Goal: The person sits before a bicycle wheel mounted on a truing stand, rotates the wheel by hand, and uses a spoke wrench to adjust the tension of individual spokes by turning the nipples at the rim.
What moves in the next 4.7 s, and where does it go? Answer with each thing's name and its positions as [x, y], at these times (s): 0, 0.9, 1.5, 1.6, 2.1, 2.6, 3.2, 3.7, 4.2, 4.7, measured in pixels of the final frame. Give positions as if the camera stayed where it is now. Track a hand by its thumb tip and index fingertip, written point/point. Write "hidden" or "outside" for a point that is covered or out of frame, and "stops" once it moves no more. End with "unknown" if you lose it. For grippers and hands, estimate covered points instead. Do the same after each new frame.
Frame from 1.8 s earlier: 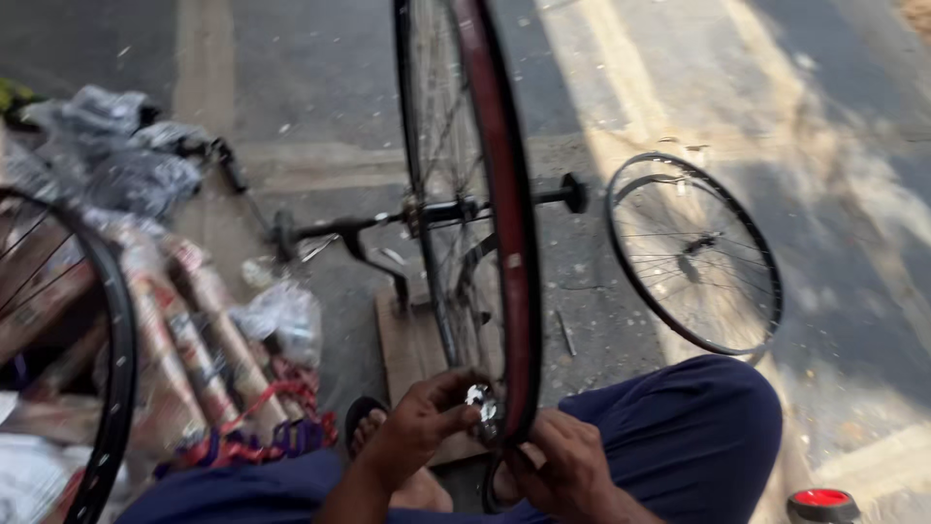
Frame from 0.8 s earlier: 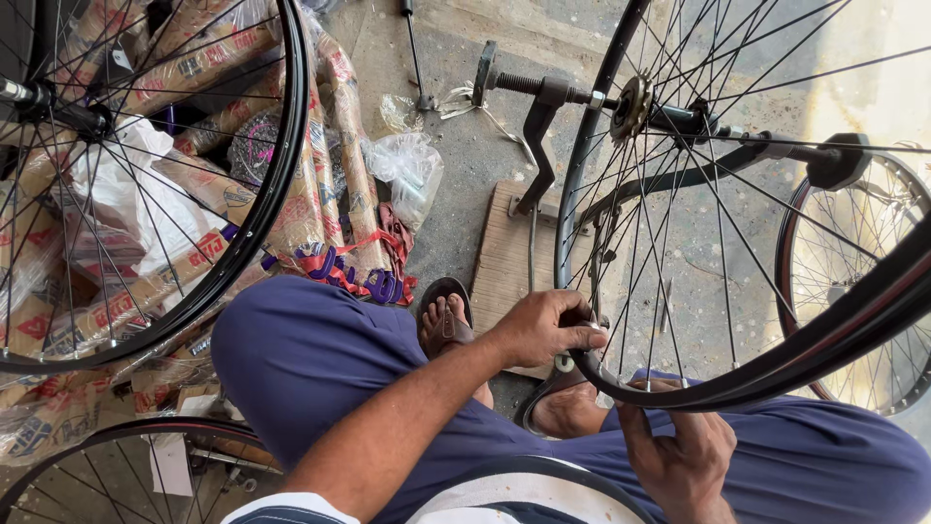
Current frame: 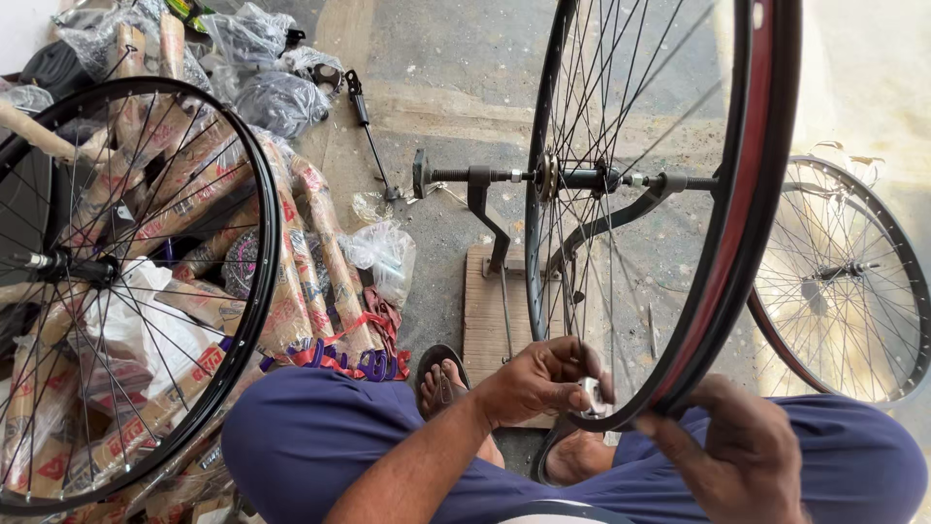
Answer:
black bicycle wheel with red rim tape and sprocket: [599, 179] [626, 170] [599, 174] [604, 174] [608, 166] [601, 177] [611, 168] [626, 160] [631, 159] [632, 155]
small round silver spoke wrench: [592, 396] [607, 314] [607, 345] [602, 353] [612, 378] [603, 382] [616, 332] [596, 356] [598, 360] hidden
left hand: [583, 393]/[596, 374] [652, 440]/[633, 405] [574, 415]/[571, 388] [574, 421]/[572, 392] [584, 415]/[581, 387] [578, 431]/[574, 399] [569, 332]/[565, 336] [604, 327]/[584, 316] [608, 335]/[596, 322] [614, 347]/[594, 330]
right hand: [650, 418]/[660, 378] [604, 320]/[603, 299] [616, 326]/[601, 321] [611, 341]/[598, 340] [598, 351]/[592, 371] [586, 352]/[580, 377] [616, 327]/[614, 327] [609, 358]/[600, 339] [608, 361]/[607, 347] [607, 394]/[609, 375]

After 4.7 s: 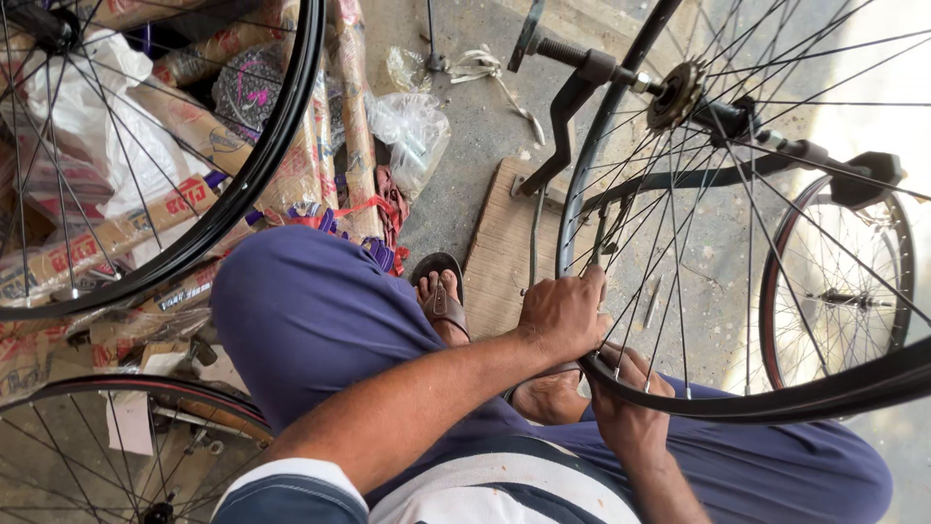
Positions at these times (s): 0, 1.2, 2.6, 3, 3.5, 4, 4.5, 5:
small round silver spoke wrench: hidden [601, 325] [573, 291] [591, 319] [599, 319] [611, 331] [612, 308] [585, 307]
left hand: [610, 322]/[594, 298] [600, 337]/[621, 319] [593, 302]/[586, 282] [599, 341]/[591, 308] [627, 342]/[608, 306] [621, 357]/[628, 330] [598, 272]/[595, 255] [603, 285]/[603, 276]
right hand: [588, 367]/[597, 349] [660, 389]/[673, 367] [649, 390]/[663, 370] [653, 394]/[672, 370] [610, 378]/[618, 356] [645, 391]/[645, 369] [607, 324]/[610, 297] [579, 325]/[590, 298]

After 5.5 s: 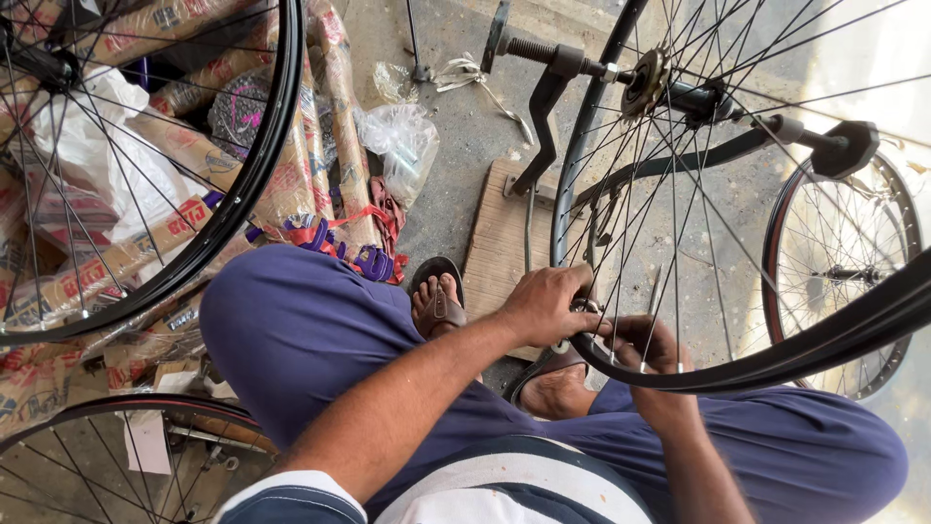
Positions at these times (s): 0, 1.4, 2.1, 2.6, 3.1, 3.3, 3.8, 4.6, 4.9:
small round silver spoke wrench: [588, 309] [587, 299] [599, 324] [567, 294] [615, 282] [625, 276] [622, 276] [591, 296] [591, 314]
left hand: [606, 323]/[584, 293] [595, 279]/[587, 270] [604, 336]/[608, 325] [589, 303]/[567, 261] [658, 398]/[633, 373] [559, 355]/[561, 334] [563, 365]/[569, 337] [578, 305]/[559, 298] [626, 286]/[597, 232]
right hand: [614, 339]/[614, 324] [586, 301]/[588, 290] [632, 337]/[634, 327] [579, 295]/[578, 285] [626, 278]/[631, 268] [636, 269]/[637, 261] [631, 272]/[633, 268] [598, 294]/[597, 282] [603, 313]/[598, 301]

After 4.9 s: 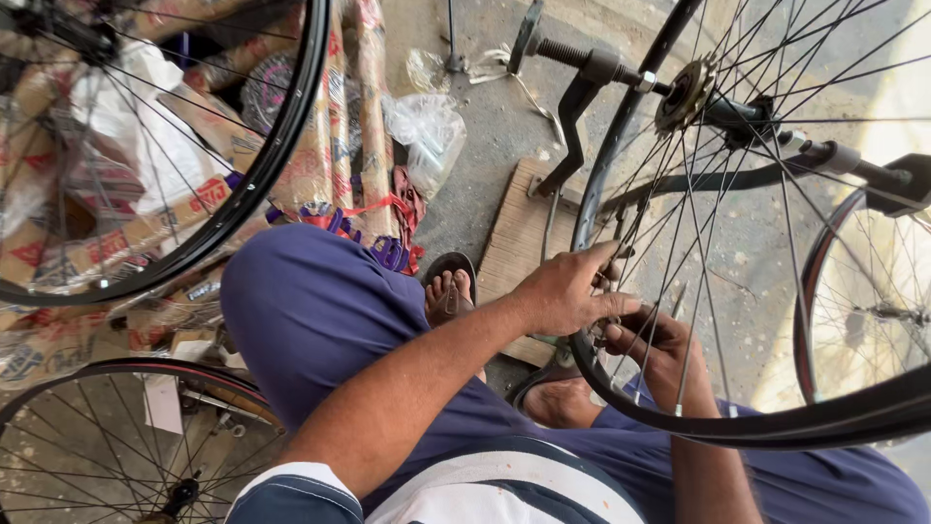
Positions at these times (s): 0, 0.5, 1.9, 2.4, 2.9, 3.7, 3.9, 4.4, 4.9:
small round silver spoke wrench: [601, 330] [605, 334] [614, 351] [602, 319] [594, 322] [602, 340] [636, 324] [598, 311] [606, 328]
left hand: [639, 309]/[617, 246] [644, 316]/[622, 254] [637, 283]/[621, 231] [636, 294]/[611, 230] [637, 296]/[613, 230] [612, 285]/[604, 279] [611, 285]/[604, 280] [614, 316]/[597, 304] [632, 352]/[610, 331]
right hand: [614, 331]/[610, 317] [602, 333]/[609, 322] [611, 364]/[622, 350] [606, 322]/[601, 307] [604, 328]/[590, 315] [602, 355]/[620, 346] [641, 334]/[648, 310] [604, 333]/[601, 315] [606, 390]/[613, 375]

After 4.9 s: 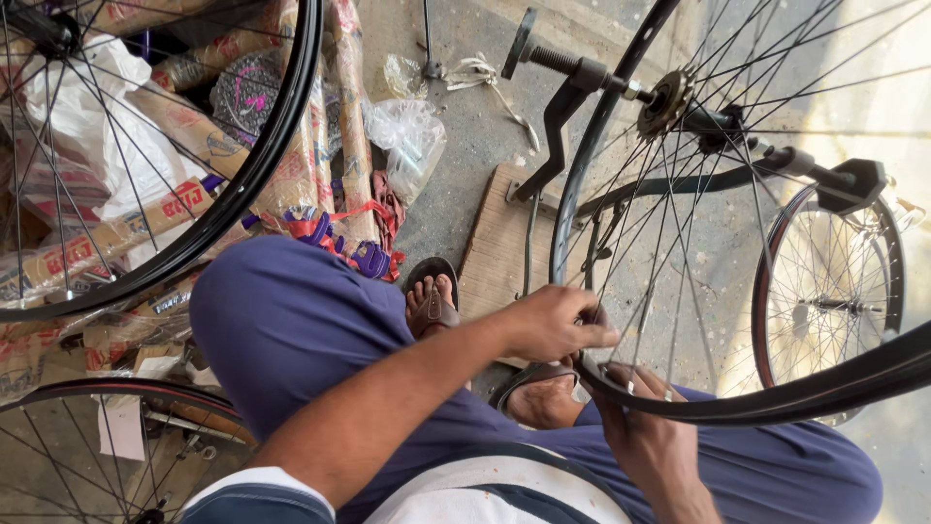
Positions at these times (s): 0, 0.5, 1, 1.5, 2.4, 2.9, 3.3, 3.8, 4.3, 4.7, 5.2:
black bicycle wheel with red rim tape and sprocket: [713, 127] [713, 126] [706, 130] [703, 131] [709, 132] [706, 130] [703, 130] [701, 129] [709, 133] [708, 133] [691, 134]
small round silver spoke wrench: [594, 323] [596, 330] [590, 318] [582, 335] [582, 328] [583, 336] [591, 340] [572, 326] [596, 330] [578, 337] [571, 316]
left hand: [619, 345]/[597, 326] [617, 357]/[592, 320] [609, 335]/[586, 308] [599, 358]/[578, 331] [594, 354]/[576, 322] [597, 351]/[575, 330] [614, 366]/[599, 330] [582, 353]/[577, 319] [606, 307]/[592, 299] [601, 320]/[585, 308] [581, 327]/[566, 297]
right hand: [596, 383]/[603, 368] [596, 383]/[597, 371] [586, 384]/[591, 360] [585, 390]/[596, 369] [595, 397]/[599, 373] [598, 399]/[603, 375] [611, 408]/[618, 382] [593, 345]/[587, 315] [601, 336]/[600, 310] [587, 342]/[582, 320] [589, 325]/[579, 313]

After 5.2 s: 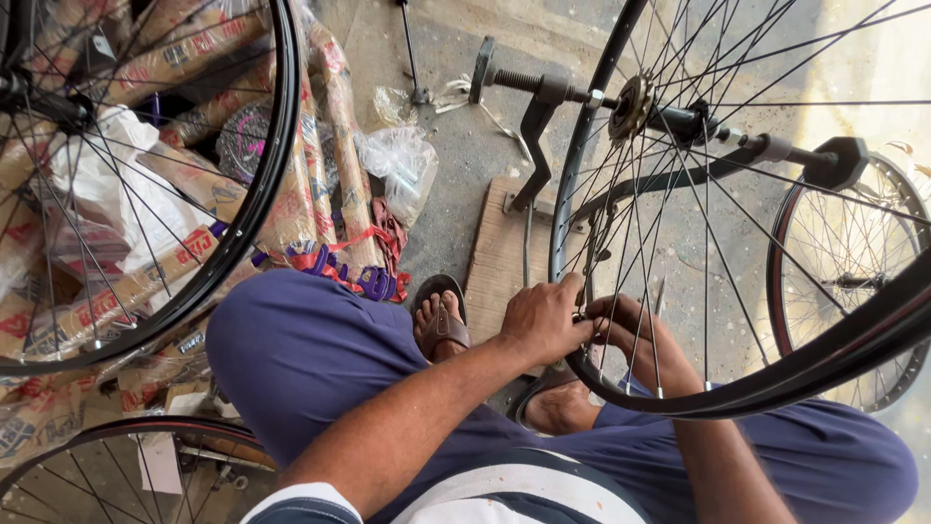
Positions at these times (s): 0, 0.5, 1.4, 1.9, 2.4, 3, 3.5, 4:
small round silver spoke wrench: [580, 316] [610, 375] [562, 324] [626, 289] stops
left hand: [591, 326]/[573, 297] [607, 361]/[621, 362] [577, 344]/[569, 314] [650, 431]/[645, 393] [558, 389]/[565, 359] [566, 388]/[570, 359] [516, 272]/[499, 281] [517, 294]/[501, 301]
right hand: [598, 323]/[588, 312] [636, 413]/[643, 394] [582, 331]/[584, 303] [616, 300]/[625, 278] stops

